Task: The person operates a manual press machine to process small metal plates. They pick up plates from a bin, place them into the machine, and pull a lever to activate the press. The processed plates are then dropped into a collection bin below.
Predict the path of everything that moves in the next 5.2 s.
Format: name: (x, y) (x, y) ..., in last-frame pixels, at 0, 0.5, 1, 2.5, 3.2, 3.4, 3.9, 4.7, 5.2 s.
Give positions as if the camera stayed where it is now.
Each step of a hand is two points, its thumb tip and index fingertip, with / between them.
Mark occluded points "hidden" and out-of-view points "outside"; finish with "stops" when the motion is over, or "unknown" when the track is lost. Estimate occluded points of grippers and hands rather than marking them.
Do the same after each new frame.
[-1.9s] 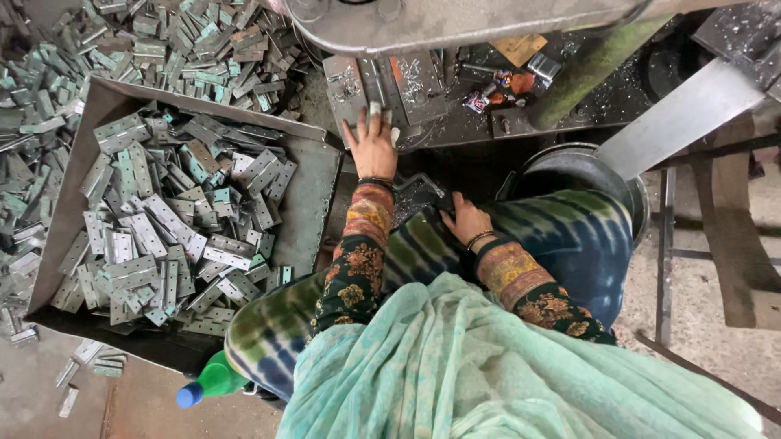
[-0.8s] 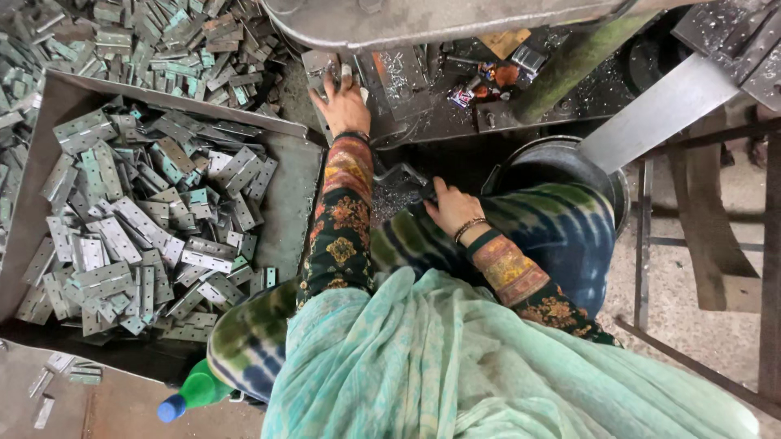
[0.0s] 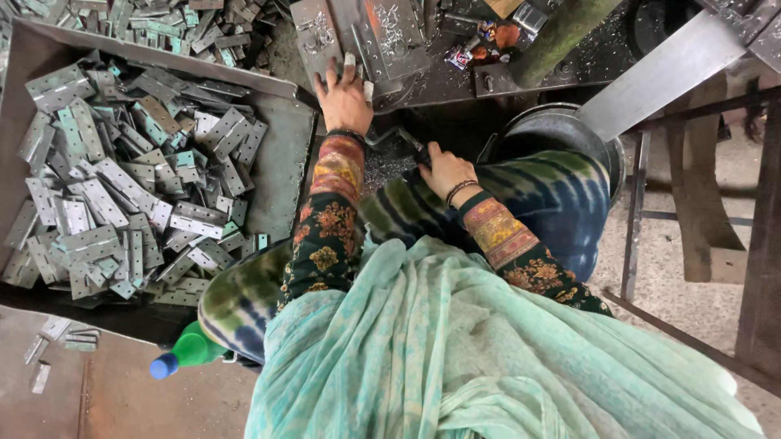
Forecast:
steel hinge: (361, 51) (368, 94) (398, 74) (359, 49) (353, 15) (355, 20) (351, 25) outside outside
left hand: (367, 90)/(358, 77) (369, 119)/(366, 107) (370, 91)/(366, 76) (368, 89)/(360, 68) (353, 64)/(352, 46) (357, 73)/(354, 47) (356, 69)/(352, 51) (247, 165)/(235, 155) (261, 176)/(244, 155)
right hand: (419, 168)/(433, 152) (418, 171)/(430, 148) (415, 86)/(422, 72) (424, 179)/(440, 155) (427, 168)/(442, 151) (425, 171)/(441, 150) (425, 177)/(437, 155) (415, 169)/(429, 137) (413, 170)/(427, 138)

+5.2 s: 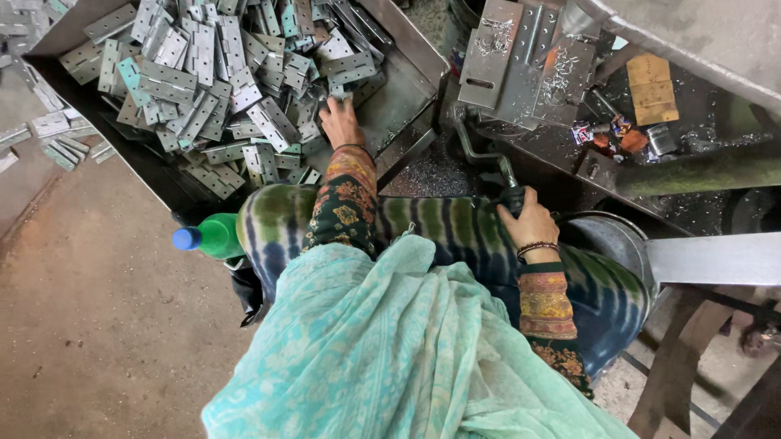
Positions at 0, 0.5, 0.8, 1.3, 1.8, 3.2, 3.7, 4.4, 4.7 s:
steel hinge: (332, 98) (372, 112) (371, 114) (385, 106) (417, 80) hidden hidden hidden hidden
left hand: (348, 126)/(347, 100) (372, 136)/(371, 111) (375, 136)/(373, 113) (389, 128)/(398, 102) (425, 92)/(408, 59) (552, 213)/(547, 203) (558, 336)/(543, 320) unknown
right hand: (499, 208)/(526, 189) (501, 205)/(528, 187) (498, 206)/(525, 189) (506, 200)/(534, 181) (507, 207)/(531, 195) outside outside outside/(585, 406) (541, 333)/(533, 279)

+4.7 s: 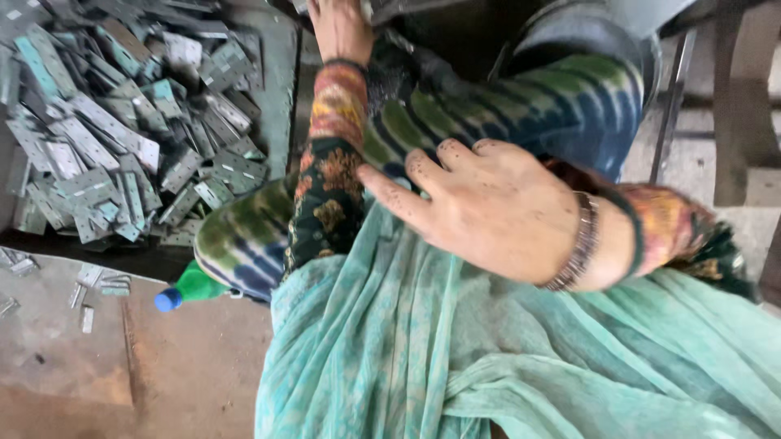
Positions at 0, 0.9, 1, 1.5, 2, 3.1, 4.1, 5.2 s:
left hand: (368, 26)/outside outside outside outside outside outside outside outside
right hand: (420, 214)/(363, 171) (432, 101)/(444, 63) (433, 99)/(443, 64) (435, 93)/(449, 60) (434, 94)/(449, 65) (431, 82)/(449, 62) outside (430, 100)/(444, 68)

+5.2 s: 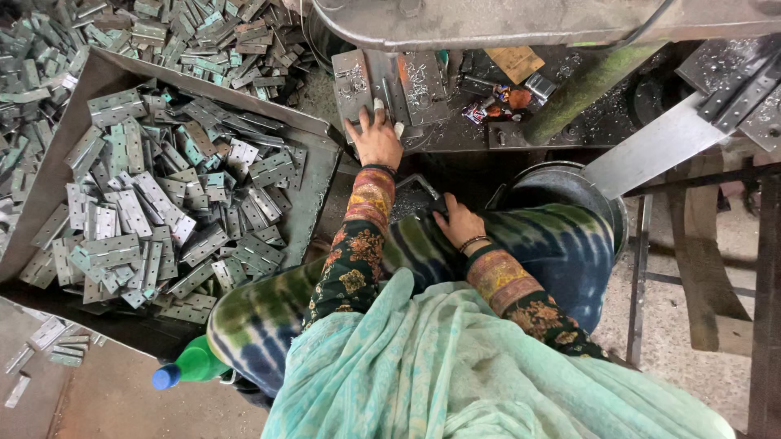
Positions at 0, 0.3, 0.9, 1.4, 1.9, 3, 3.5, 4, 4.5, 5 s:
steel hinge: (387, 98) (391, 101) (388, 78) (384, 71) (374, 68) (381, 62) (381, 62) (381, 62) (381, 62) hidden
steel hinge: (272, 167) (272, 167) (272, 167) (272, 167) (272, 167) (261, 160) (281, 161) (296, 181) (361, 113) (392, 112)
left hand: (396, 128)/(387, 117) (390, 131)/(386, 119) (385, 117)/(384, 98) (383, 118)/(382, 105) (386, 108)/(381, 91) (277, 170)/(275, 160) (295, 187)/(278, 168) (293, 171)/(286, 148) (346, 133)/(353, 115) (385, 146)/(384, 127)
right hand: (434, 214)/(446, 192) (437, 215)/(451, 193) (440, 208)/(453, 191) (436, 204)/(449, 186) (436, 210)/(448, 189) (426, 202)/(438, 175) (428, 202)/(440, 177) stops

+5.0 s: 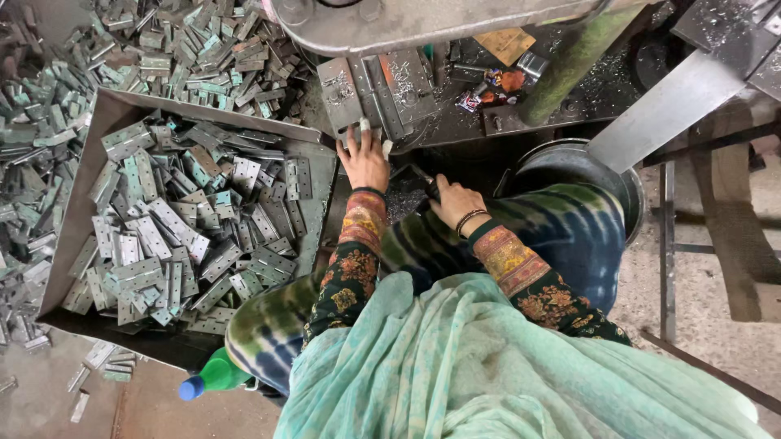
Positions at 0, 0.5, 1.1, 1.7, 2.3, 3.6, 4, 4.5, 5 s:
steel hinge: (378, 117) (374, 103) (367, 91) (369, 78) (376, 101) (383, 118) (377, 112) (376, 124) (374, 108)
left hand: (377, 152)/(374, 133) (376, 137)/(373, 127) (366, 124)/(366, 112) (362, 98)/(360, 83) (386, 127)/(372, 117) (378, 143)/(365, 126) (388, 136)/(378, 129) (387, 152)/(381, 143) (384, 129)/(375, 124)
right hand: (430, 203)/(440, 178) (436, 209)/(447, 187) (435, 208)/(444, 185) (432, 207)/(443, 190) (432, 200)/(444, 183) (405, 139)/(393, 124) (424, 199)/(423, 169) (429, 214)/(433, 178) (433, 216)/(443, 186)

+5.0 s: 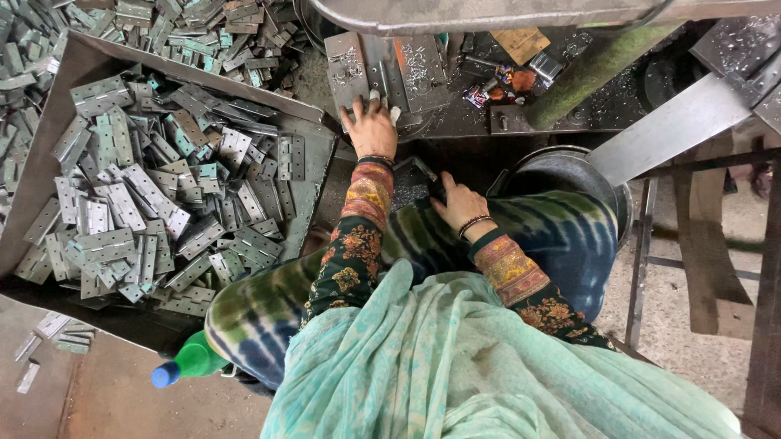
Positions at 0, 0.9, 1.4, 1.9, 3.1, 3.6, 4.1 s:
steel hinge: (386, 85) (388, 72) (382, 57) (370, 42) stops
left hand: (393, 109)/(383, 103) (383, 110)/(386, 86) (375, 90)/(375, 79) (368, 98)/(362, 80) (302, 160)/(275, 143) (298, 157)/(264, 145) (292, 161)/(263, 154)
right hand: (435, 203)/(447, 174) (443, 203)/(455, 181) (437, 199)/(448, 177) (435, 196)/(448, 172) (427, 187)/(438, 160) (427, 188)/(438, 162) (425, 193)/(437, 168)

